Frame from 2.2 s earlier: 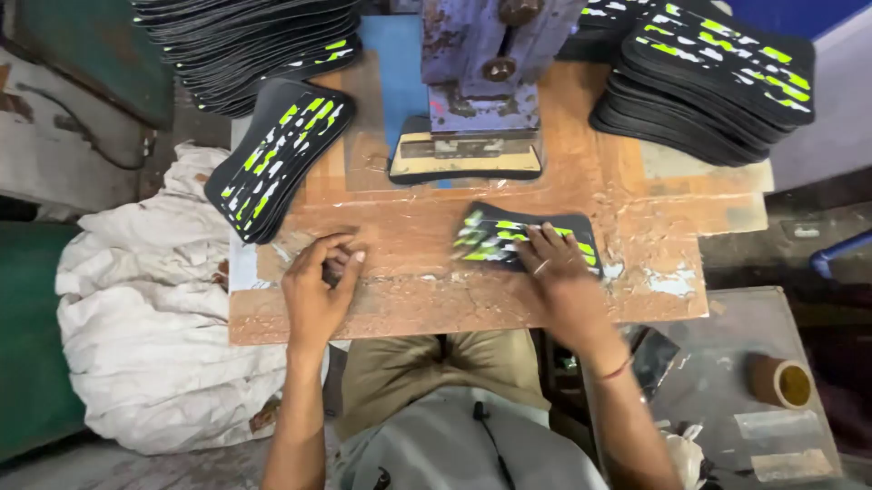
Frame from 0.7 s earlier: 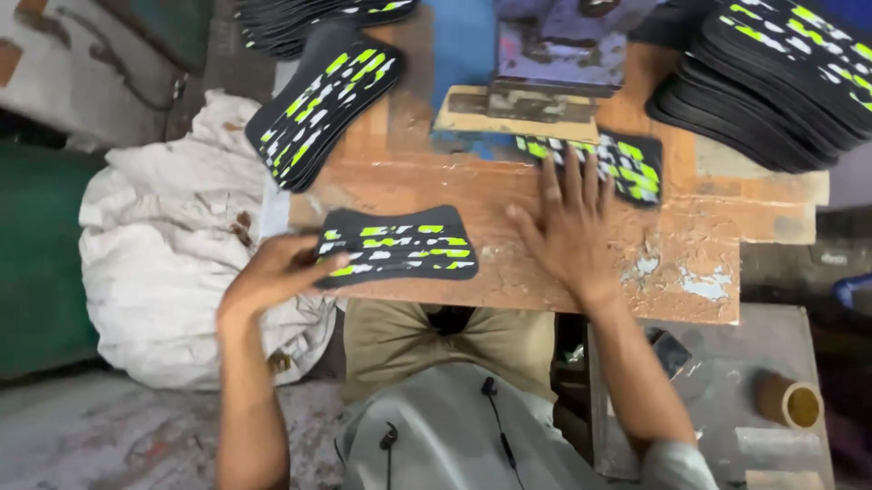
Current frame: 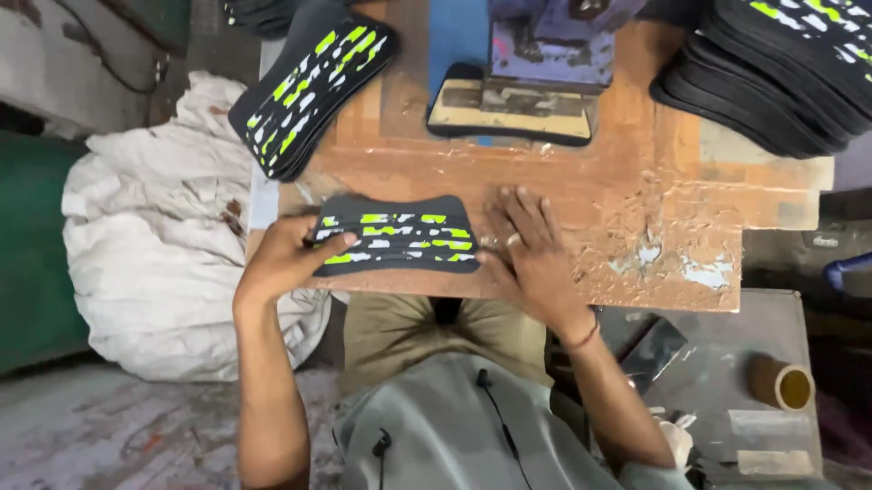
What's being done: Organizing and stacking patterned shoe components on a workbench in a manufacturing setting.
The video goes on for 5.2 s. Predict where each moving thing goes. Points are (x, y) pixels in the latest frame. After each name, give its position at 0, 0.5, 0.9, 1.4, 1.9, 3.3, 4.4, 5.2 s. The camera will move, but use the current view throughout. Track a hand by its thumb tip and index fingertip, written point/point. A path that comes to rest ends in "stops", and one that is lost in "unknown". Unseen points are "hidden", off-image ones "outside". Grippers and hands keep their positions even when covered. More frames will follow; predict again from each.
black shoe panel with green and white pattern: (395, 237) (327, 170) (319, 99) (319, 99) (319, 99) (319, 99) hidden hidden
black shoe panel with green and white pattern: (508, 114) (508, 114) (508, 114) (508, 114) (520, 129) (402, 238) (315, 105) (315, 105)
black shoe panel with green and white pattern: (811, 27) (811, 27) (688, 145) (554, 229) (551, 229) (513, 125) hidden hidden
black shoe panel with green and white pattern: hidden hidden (834, 50) (834, 50) (834, 50) (834, 50) (561, 213) (528, 268)
left hand: (351, 240)/(349, 236) (280, 197)/(271, 191) (255, 144)/(204, 110) (405, 219)/(396, 194) (450, 147)/(430, 101) (353, 253)/(349, 251) (393, 218)/(380, 191) (461, 142)/(448, 100)
right hand: (480, 255)/(490, 204) (646, 202)/(695, 150) (706, 193)/(705, 162) (514, 267)/(525, 240) (513, 267)/(525, 241) (485, 269)/(495, 218) (556, 252)/(570, 217) (529, 304)/(531, 281)

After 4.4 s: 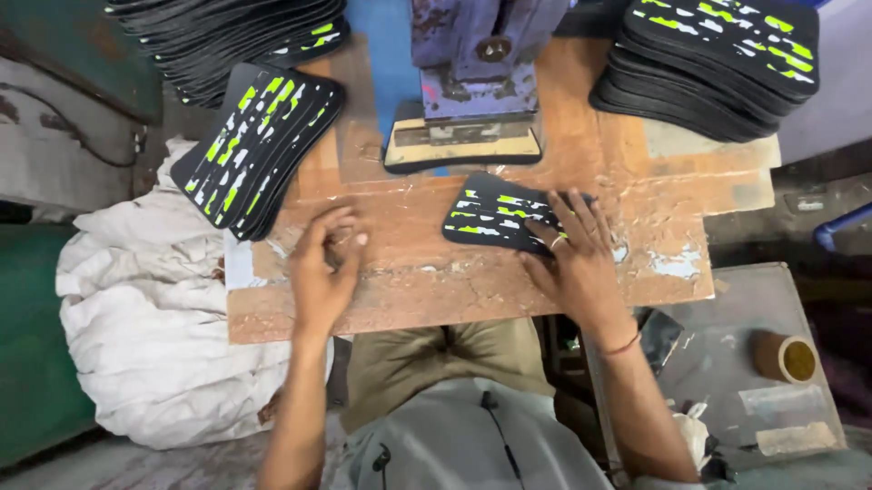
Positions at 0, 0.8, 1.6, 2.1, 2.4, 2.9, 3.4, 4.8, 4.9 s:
black shoe panel with green and white pattern: hidden (557, 221) (472, 160) (464, 151) (464, 151) (464, 151) (464, 151) (354, 266) (364, 266)
black shoe panel with green and white pattern: (520, 218) (496, 274) (502, 266) (502, 266) (508, 269) (519, 271) (517, 264) (536, 171) (495, 151)
left hand: (360, 239)/(344, 214) (422, 159)/(407, 121) (320, 276)/(319, 277) (315, 281)/(313, 269) (216, 161)/(187, 132) (489, 430)/(528, 379) (396, 248)/(395, 242) (307, 293)/(307, 282) (319, 282)/(317, 284)
right hand: (523, 256)/(532, 220) (503, 310)/(502, 286) (437, 211)/(447, 154) (438, 248)/(440, 195) (463, 310)/(472, 253) (475, 303)/(488, 250) (483, 307)/(492, 262) (474, 219)/(507, 163) (439, 205)/(457, 152)

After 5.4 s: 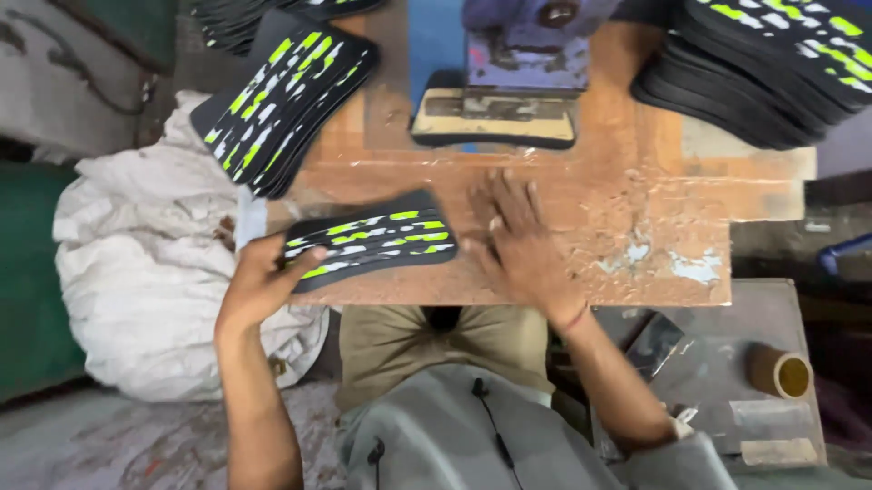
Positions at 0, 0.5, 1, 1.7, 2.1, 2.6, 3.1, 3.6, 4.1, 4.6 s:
black shoe panel with green and white pattern: (371, 241) (293, 93) (279, 101) (279, 101) (279, 101) (279, 101) (279, 101) (279, 101) hidden hidden
black shoe panel with green and white pattern: (493, 124) (493, 124) (493, 124) (493, 124) (501, 120) (382, 234) (391, 244) (377, 253) (270, 89) (285, 92)
black shoe panel with green and white pattern: (782, 27) (782, 27) (611, 163) (528, 222) (524, 225) (591, 165) (497, 134) (481, 136) stops
black shoe panel with green and white pattern: hidden hidden (784, 23) (784, 23) (784, 23) (784, 23) (784, 23) (784, 23) (745, 24) (523, 220)
left hand: (325, 259)/(323, 251) (251, 128)/(205, 76) (371, 209)/(359, 184) (375, 198)/(353, 163) (432, 139)/(416, 97) (325, 268)/(325, 231) (348, 247)/(348, 249) (343, 261)/(342, 254) (246, 119)/(236, 95) (349, 202)/(336, 171)
right hand: (467, 245)/(478, 188) (513, 269)/(521, 237) (634, 197)/(639, 151) (494, 258)/(505, 226) (492, 263)/(502, 231) (510, 225)/(551, 165) (435, 200)/(453, 143) (468, 276)/(472, 233) (729, 85)/(761, 58) (522, 263)/(526, 237)

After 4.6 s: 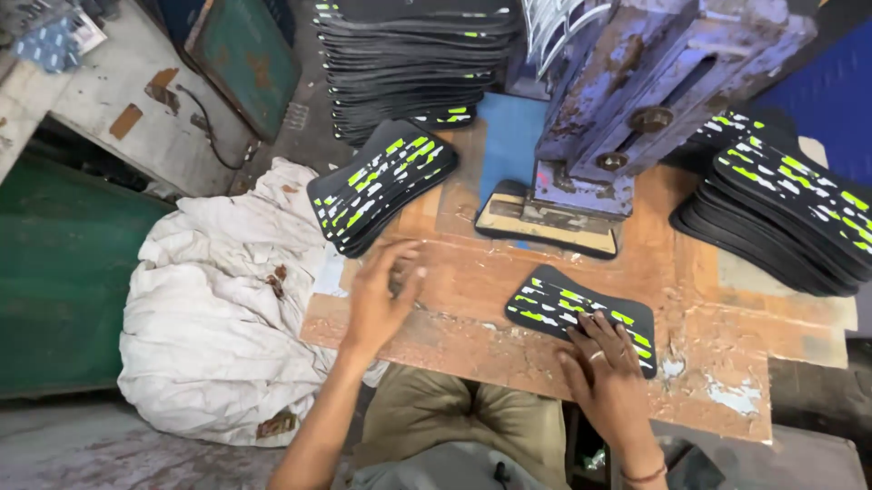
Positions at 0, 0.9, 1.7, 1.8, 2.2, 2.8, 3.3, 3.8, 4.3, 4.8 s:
black shoe panel with green and white pattern: (546, 229) (564, 227) (449, 296) (449, 306) (444, 310) (394, 161) (399, 175) stops
black shoe panel with green and white pattern: (582, 317) (595, 319) (561, 219) (559, 227) (554, 226) (554, 226) (554, 226) (554, 226) (538, 244) (448, 302)
black shoe panel with green and white pattern: (798, 191) (798, 191) (798, 191) (798, 191) (798, 191) (844, 204) (604, 321) (588, 316) (584, 318) (563, 229)
left hand: (420, 270)/(415, 242) (504, 225)/(502, 199) (405, 300)/(398, 305) (404, 302)/(396, 305) (396, 313)/(394, 313) (356, 178)/(347, 151) (444, 276)/(441, 252) (463, 241)/(446, 201) (475, 255)/(485, 231) (405, 299)/(401, 302)
right hand: (564, 356)/(572, 332) (547, 345)/(557, 324) (488, 263)/(512, 219) (494, 270)/(517, 225) (522, 353)/(538, 311) (808, 223)/(855, 195) (568, 345)/(586, 319) (545, 342)/(560, 318) (512, 378)/(542, 325) (497, 269)/(517, 224)

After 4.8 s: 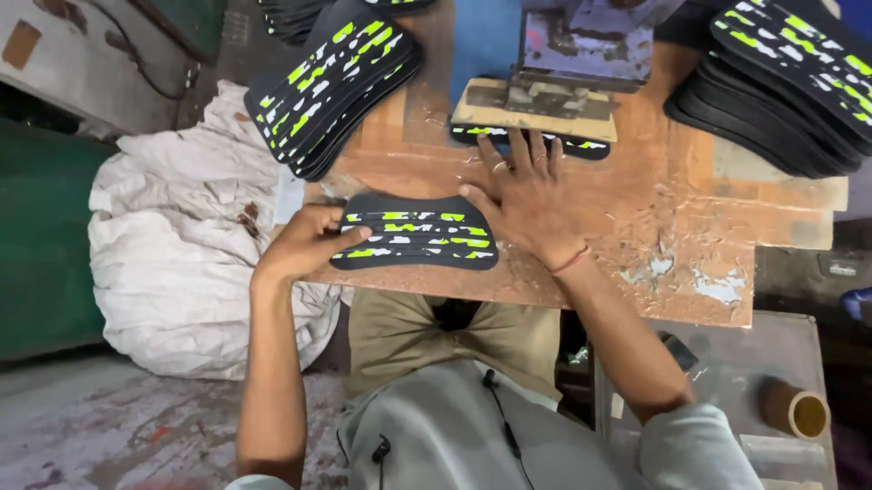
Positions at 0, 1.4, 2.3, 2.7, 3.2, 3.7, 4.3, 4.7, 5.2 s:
black shoe panel with green and white pattern: (416, 233) (335, 82) (329, 90) (329, 90) (329, 90) (329, 90) (329, 90) hidden hidden
black shoe panel with green and white pattern: (531, 136) (531, 139) (531, 139) (538, 135) (404, 251) (406, 244) (366, 172) (329, 90) (329, 90)
black shoe panel with green and white pattern: (801, 57) (769, 77) (715, 207) (581, 233) (563, 144) (523, 132) stops
black shoe panel with green and white pattern: hidden hidden hidden (710, 223) (710, 223) (710, 223) (710, 223) (696, 215) (695, 204)
left hand: (369, 235)/(365, 239) (292, 104)/(262, 62) (407, 190)/(390, 148) (469, 139)/(465, 107) (355, 258)/(350, 262) (364, 253)/(364, 251) (322, 196)/(317, 182) (383, 181)/(344, 107) (567, 378)/(602, 328)
right hand: (462, 190)/(481, 137) (781, 124)/(784, 100) (706, 261)/(705, 256) (542, 274)/(553, 249) (495, 195)/(525, 141) (477, 230)/(491, 175) (523, 270)/(530, 244) (673, 225)/(702, 202) (725, 201)/(723, 207)

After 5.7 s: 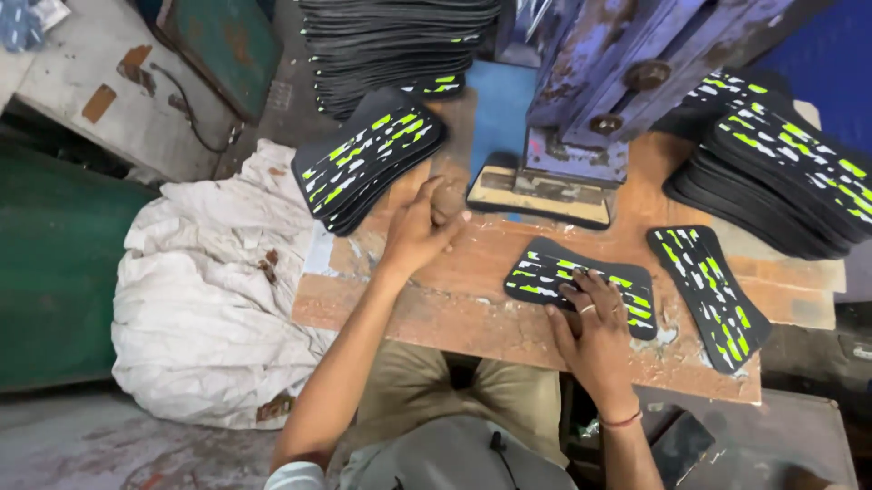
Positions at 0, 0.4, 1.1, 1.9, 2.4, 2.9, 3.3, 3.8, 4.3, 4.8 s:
black shoe panel with green and white pattern: (538, 200) (547, 196) (434, 288) (429, 292) (366, 155) stops
black shoe panel with green and white pattern: (580, 287) (581, 287) (545, 199) (538, 202) (538, 202) (538, 202) (538, 202) (547, 195) (426, 293) (426, 286)
black shoe panel with green and white pattern: (707, 295) (707, 295) (707, 295) (707, 295) (684, 285) (570, 296) (569, 287) (571, 289) (590, 221) (541, 195)
left hand: (466, 218)/(443, 177) (481, 202)/(477, 170) (389, 289)/(378, 293) (385, 289)/(380, 291) (329, 170)/(325, 152) (416, 254)/(408, 224) (438, 236)/(416, 199) (488, 198)/(485, 173) (375, 305)/(375, 292) (382, 291)/(383, 282)
right hand: (552, 307)/(564, 286) (551, 312)/(564, 289) (480, 249)/(500, 200) (509, 323)/(519, 283) (671, 293)/(699, 280) (539, 324)/(552, 297) (535, 310)/(548, 292) (523, 325)/(539, 288) (531, 258)/(567, 211) (490, 269)/(509, 223)

